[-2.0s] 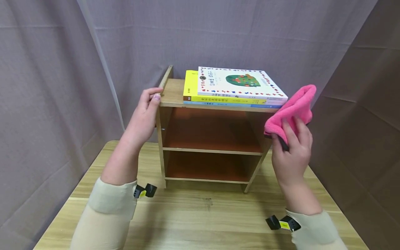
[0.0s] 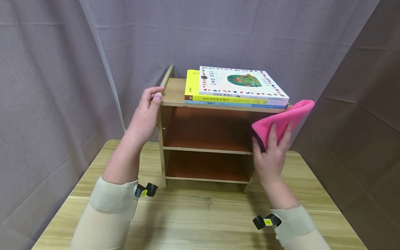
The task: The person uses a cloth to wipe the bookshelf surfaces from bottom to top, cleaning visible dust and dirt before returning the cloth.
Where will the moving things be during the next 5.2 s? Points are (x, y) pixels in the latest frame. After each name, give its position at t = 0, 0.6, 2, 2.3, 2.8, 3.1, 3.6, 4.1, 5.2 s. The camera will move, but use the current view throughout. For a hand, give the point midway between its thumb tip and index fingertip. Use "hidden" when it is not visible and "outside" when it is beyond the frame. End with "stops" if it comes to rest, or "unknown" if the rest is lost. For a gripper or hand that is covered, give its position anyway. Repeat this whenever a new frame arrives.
pink cloth with dark trim: (281, 124) (277, 133) (271, 142) (272, 142) (272, 143) (272, 142) (278, 135) (285, 127) (289, 121)
left hand: (170, 92) (170, 92) (167, 129) (169, 143) (171, 148) stops
right hand: (269, 130) (269, 140) (265, 152) (264, 151) (266, 152) (266, 149) (270, 141) (277, 132) (276, 130)

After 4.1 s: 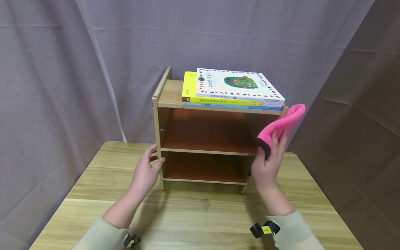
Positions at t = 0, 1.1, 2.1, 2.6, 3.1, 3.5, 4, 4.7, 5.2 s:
pink cloth with dark trim: (281, 128) (285, 122) (281, 122) (264, 119) (247, 118) (239, 117) (229, 116) (209, 114) (202, 113)
right hand: (273, 133) (272, 131) (261, 128) (244, 128) (229, 129) (222, 130) (214, 129) (196, 130) (189, 131)

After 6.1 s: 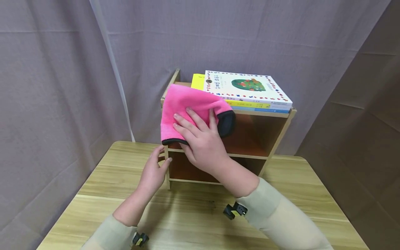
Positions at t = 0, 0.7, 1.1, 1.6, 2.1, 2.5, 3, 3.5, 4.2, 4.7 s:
pink cloth with dark trim: (194, 113) (181, 115) (182, 118) (180, 129) (181, 136) (182, 137) (181, 138) (182, 138) (180, 141) (177, 140)
right hand: (183, 134) (172, 135) (172, 138) (172, 147) (176, 152) (179, 154) (177, 155) (181, 153) (186, 157) (183, 157)

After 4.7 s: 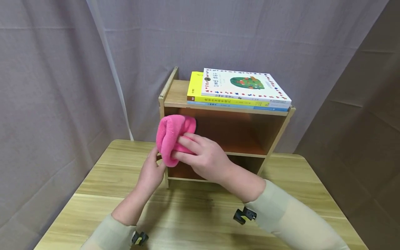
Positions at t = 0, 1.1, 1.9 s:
pink cloth with dark trim: (175, 138) (161, 57) (163, 71)
right hand: (182, 156) (171, 79) (173, 75)

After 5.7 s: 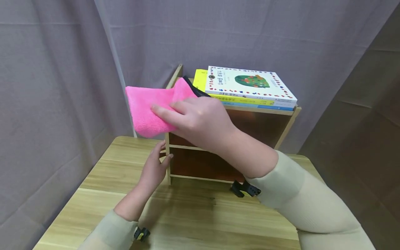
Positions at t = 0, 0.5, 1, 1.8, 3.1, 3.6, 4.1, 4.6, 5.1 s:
pink cloth with dark trim: (162, 108) (167, 137) (183, 162) (211, 185) (236, 197) (234, 201) (234, 208) (236, 218) (236, 219)
right hand: (169, 114) (175, 139) (190, 158) (220, 181) (242, 196) (240, 200) (238, 213) (234, 224) (235, 223)

